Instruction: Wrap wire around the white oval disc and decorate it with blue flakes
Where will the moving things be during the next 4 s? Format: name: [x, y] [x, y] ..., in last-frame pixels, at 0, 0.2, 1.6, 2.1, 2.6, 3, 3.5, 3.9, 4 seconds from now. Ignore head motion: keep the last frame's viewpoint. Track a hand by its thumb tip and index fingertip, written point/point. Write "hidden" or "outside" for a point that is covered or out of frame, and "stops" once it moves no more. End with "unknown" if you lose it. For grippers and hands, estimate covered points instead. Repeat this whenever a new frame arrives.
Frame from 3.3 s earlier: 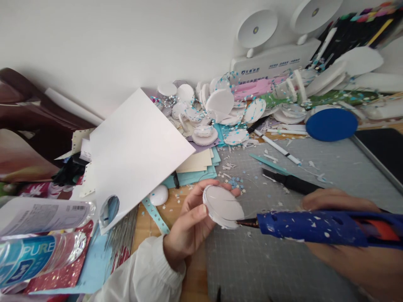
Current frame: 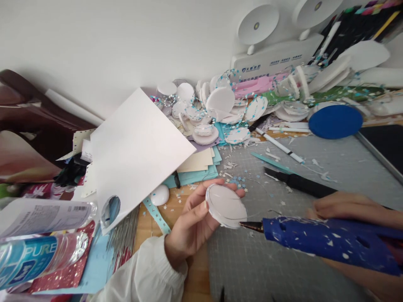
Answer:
white oval disc: [226, 206] [225, 206] [211, 192] [219, 202] [235, 225] [237, 222] stops
blue hot glue gun: [334, 241] [332, 239] [384, 161] [371, 161] stops
thin silver wire: [230, 200] [230, 201] hidden [225, 202] [241, 219] [244, 217] [246, 219] [252, 241] [252, 241]
left hand: [210, 202]/[223, 182] [208, 202]/[222, 182] [196, 184]/[209, 178] [203, 197]/[217, 182] [221, 225]/[230, 195] [228, 224]/[232, 194] [228, 225]/[235, 194] [226, 222]/[229, 196] [226, 222]/[228, 198]
right hand: [315, 241]/[318, 218] [313, 237]/[316, 218] [356, 167]/[393, 181] unknown

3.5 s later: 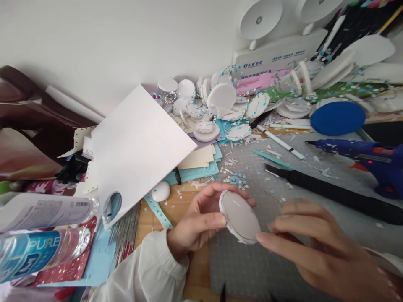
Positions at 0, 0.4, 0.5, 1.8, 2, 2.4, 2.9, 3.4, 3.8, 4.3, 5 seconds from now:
thin silver wire: [246, 212] [252, 234] [253, 234] [254, 230] [254, 230] [257, 232] [260, 233] [260, 231] [260, 230] [265, 214] [270, 223]
left hand: [229, 219]/[235, 189] [226, 215]/[230, 191] [226, 215]/[229, 193] [223, 209]/[221, 200] [222, 209]/[222, 201] [220, 208]/[219, 199] [221, 213]/[220, 200] [224, 214]/[219, 202] [231, 218]/[223, 196] [242, 234]/[226, 187] [252, 249]/[236, 194]

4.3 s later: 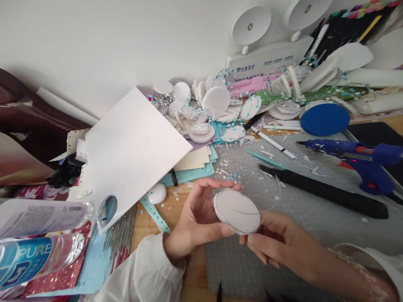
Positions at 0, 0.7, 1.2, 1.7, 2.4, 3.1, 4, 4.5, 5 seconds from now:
white oval disc: [237, 211] [240, 215] [239, 210] [236, 211] [236, 219] [235, 214] [246, 192] [243, 198] [232, 212]
thin silver wire: [258, 213] [263, 221] [262, 218] [262, 226] [264, 232] [255, 218] [262, 194] [259, 200] [247, 213]
left hand: [235, 233]/[221, 188] [245, 248]/[230, 194] [237, 229]/[238, 213] [238, 225]/[221, 247] [239, 232]/[222, 253] [235, 226]/[219, 249] [215, 198]/[216, 216] [223, 206]/[220, 212] [233, 240]/[230, 186]
right hand: [243, 236]/[244, 244] [244, 239]/[249, 245] [239, 229]/[244, 237] [238, 239]/[239, 242] [243, 245]/[243, 251] [244, 219]/[253, 239] [258, 199]/[260, 221] [258, 205]/[260, 227] [249, 220]/[247, 238]

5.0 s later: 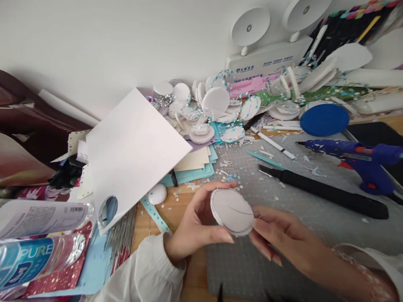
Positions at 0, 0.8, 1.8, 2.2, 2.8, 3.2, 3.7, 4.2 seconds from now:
white oval disc: [232, 212] [218, 202] [220, 207] [219, 206] [206, 194] [203, 193] [213, 202] [222, 217]
thin silver wire: [247, 214] [230, 212] [233, 203] [231, 207] [212, 205] [210, 203] [217, 216] [251, 233]
left hand: [232, 240]/[230, 186] [207, 214]/[219, 183] [204, 223]/[221, 185] [200, 213]/[223, 182] [185, 195]/[212, 171] [183, 189]/[209, 169] [194, 205]/[217, 174] [205, 219]/[235, 193]
right hand: [249, 220]/[247, 238] [257, 210]/[264, 233] [253, 242]/[262, 248] [260, 213]/[277, 249] [249, 231]/[245, 233] [245, 224]/[255, 228] [263, 208]/[261, 230] [255, 219]/[257, 227]

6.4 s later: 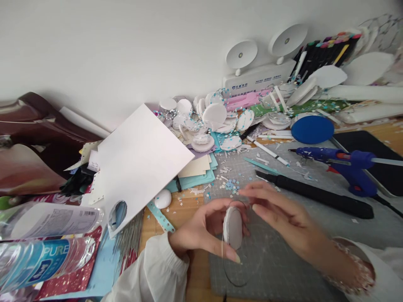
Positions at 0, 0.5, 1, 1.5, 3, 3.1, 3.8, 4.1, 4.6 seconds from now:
white oval disc: [233, 228] [233, 218] [232, 216] [231, 216] [229, 212] [229, 212] [230, 212] [223, 207] [223, 212]
thin silver wire: [244, 252] [252, 224] [251, 216] [248, 216] [247, 216] [246, 216] [245, 218] [242, 209] [237, 217]
left hand: [238, 277]/[244, 208] [244, 239]/[241, 195] [245, 240]/[237, 192] [248, 250]/[238, 198] [244, 248]/[234, 193] [244, 247]/[233, 192] [243, 245]/[237, 192] [227, 222]/[230, 188] [219, 218]/[235, 193]
right hand: [256, 207]/[244, 200] [256, 214]/[249, 210] [249, 219]/[247, 230] [249, 224]/[253, 243] [257, 230]/[244, 232] [257, 229]/[245, 233] [255, 237]/[245, 240] [262, 238]/[243, 235] [260, 233]/[240, 235]

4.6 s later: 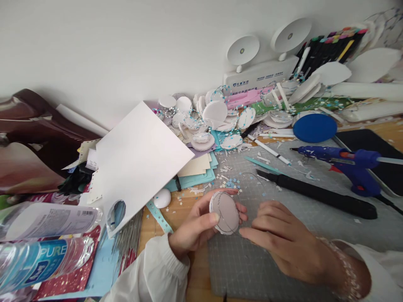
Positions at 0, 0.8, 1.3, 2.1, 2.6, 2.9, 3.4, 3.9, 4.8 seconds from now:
white oval disc: [224, 213] [221, 214] [225, 225] [221, 218] [222, 219] [222, 221] stops
thin silver wire: [238, 218] [243, 225] [241, 230] [242, 220] [240, 229] [238, 230] [238, 228] [236, 226] [235, 227]
left hand: [220, 220]/[236, 193] [218, 215]/[233, 193] [230, 237]/[246, 210] [243, 247]/[231, 198] [233, 238]/[235, 200] [230, 233]/[236, 201] [226, 221]/[239, 206] [223, 213]/[238, 213] [226, 219]/[244, 218]
right hand: [261, 234]/[241, 237] [249, 202]/[247, 196] [255, 209]/[251, 207] [253, 243]/[245, 223] [250, 250]/[240, 220] [252, 246]/[238, 221] [251, 240]/[233, 220] [250, 241]/[233, 222] [251, 243]/[240, 230]

